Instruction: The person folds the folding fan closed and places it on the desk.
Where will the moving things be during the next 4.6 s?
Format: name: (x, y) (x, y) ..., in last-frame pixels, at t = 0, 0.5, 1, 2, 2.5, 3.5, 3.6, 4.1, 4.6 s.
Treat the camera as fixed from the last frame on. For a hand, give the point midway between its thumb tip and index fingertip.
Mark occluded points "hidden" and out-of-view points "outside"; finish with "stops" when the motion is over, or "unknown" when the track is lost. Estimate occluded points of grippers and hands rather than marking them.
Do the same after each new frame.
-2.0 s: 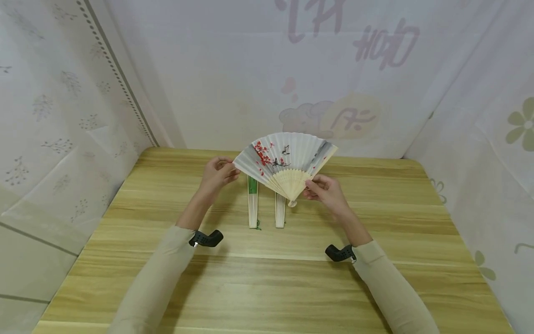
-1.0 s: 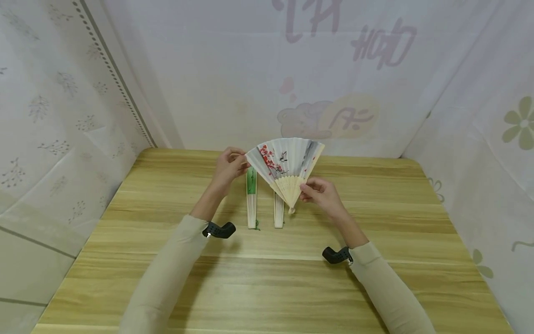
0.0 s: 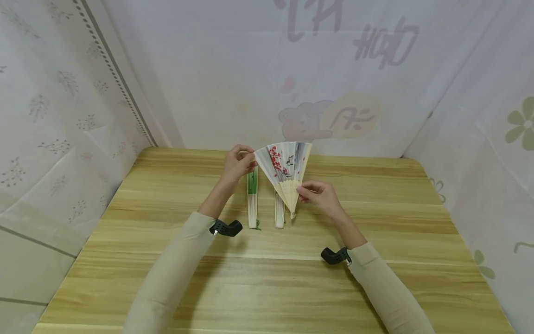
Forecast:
left hand: (247, 153) (252, 153) (257, 152) (263, 153) (265, 153) (267, 156) (268, 157) (274, 166) (274, 170)

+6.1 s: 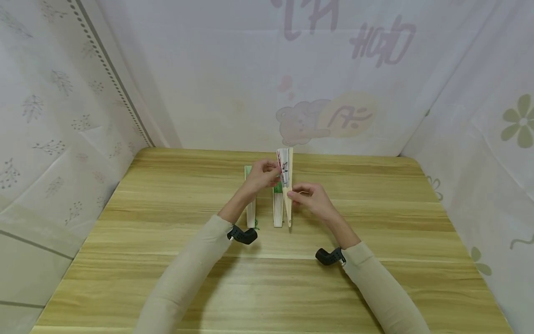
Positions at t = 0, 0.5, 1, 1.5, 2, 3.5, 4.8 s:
white floral folding fan: (287, 182) (289, 182) (290, 182) (289, 182) (287, 182) (291, 184) (306, 195)
left hand: (274, 169) (277, 172) (279, 176) (279, 178) (277, 180) (281, 186) (296, 198)
right hand: (282, 194) (283, 194) (284, 193) (284, 192) (282, 192) (287, 187) (300, 201)

